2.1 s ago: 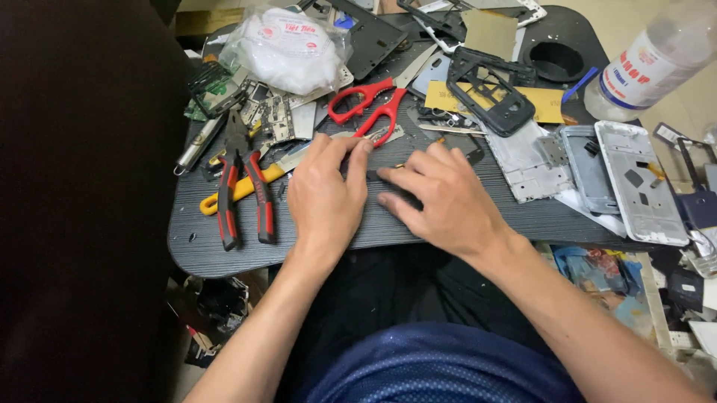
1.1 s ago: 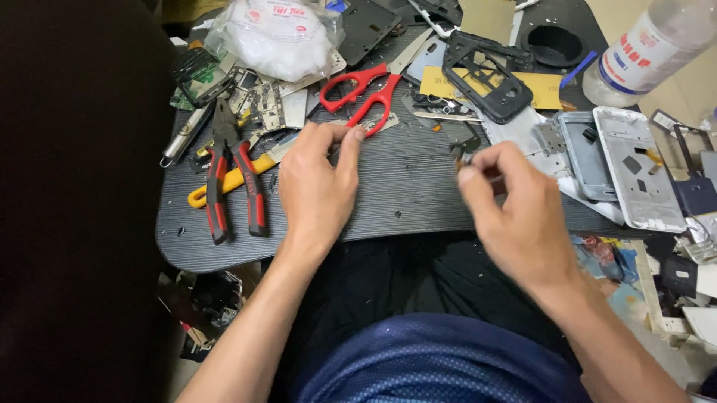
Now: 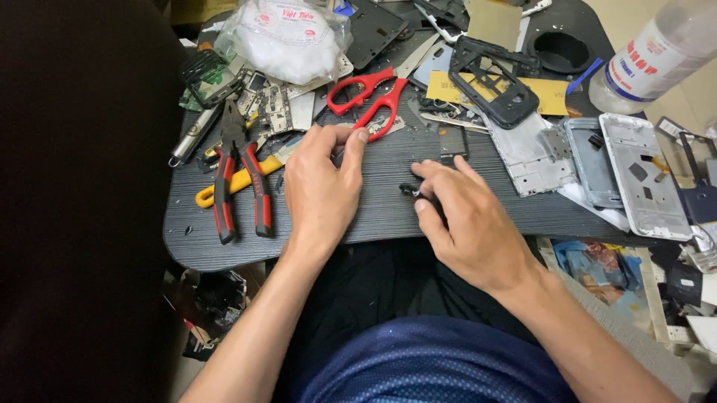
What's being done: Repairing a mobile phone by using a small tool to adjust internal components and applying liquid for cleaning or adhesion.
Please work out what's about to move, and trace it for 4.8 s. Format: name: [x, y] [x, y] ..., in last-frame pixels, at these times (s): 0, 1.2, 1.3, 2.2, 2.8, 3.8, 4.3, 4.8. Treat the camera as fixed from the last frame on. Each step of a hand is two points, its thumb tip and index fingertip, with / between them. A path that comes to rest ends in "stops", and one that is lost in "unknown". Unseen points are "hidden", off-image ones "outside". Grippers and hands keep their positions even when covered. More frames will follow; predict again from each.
small black phone component with gold contacts: [417, 193] [423, 184] [433, 177] [465, 181] [463, 169] [430, 165] stops
silver metal phone plate: [533, 154] [533, 154] [533, 154] [533, 154] [467, 188] [428, 175] stops
small flat dark metal shield: [451, 143] [481, 146] [481, 146] [481, 146] hidden hidden hidden hidden
left hand: [360, 133]/[359, 142] [367, 137]/[364, 148] [368, 137]/[367, 147] [366, 136]/[365, 147] [382, 147]/[371, 150] [405, 164]/[391, 170] [405, 168]/[395, 174] [399, 161]/[391, 166]
right hand: [420, 206]/[424, 203] [430, 189]/[422, 148] [444, 184]/[446, 183] [476, 191]/[481, 200] [476, 169]/[471, 168] [442, 154]/[441, 161] [438, 151]/[440, 160] [437, 149]/[439, 157]

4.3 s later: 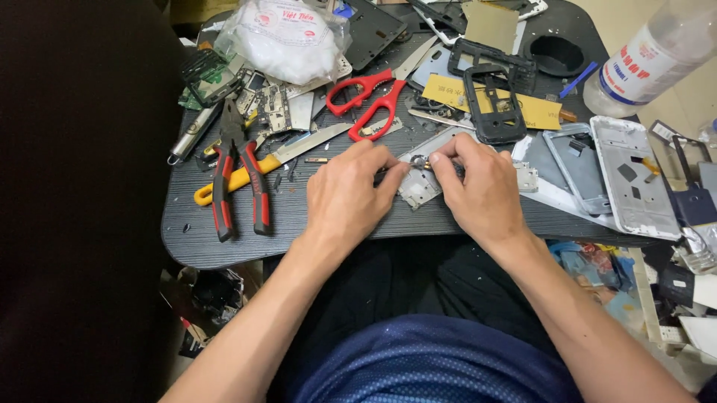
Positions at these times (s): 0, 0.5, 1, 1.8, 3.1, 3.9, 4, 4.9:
left hand: [402, 168]/[392, 174] [396, 161]/[388, 166] [399, 161]/[389, 165] [404, 153]/[395, 159] [413, 156]/[404, 156] [404, 155]/[386, 161] [405, 156]/[388, 163] [404, 161]/[387, 166]

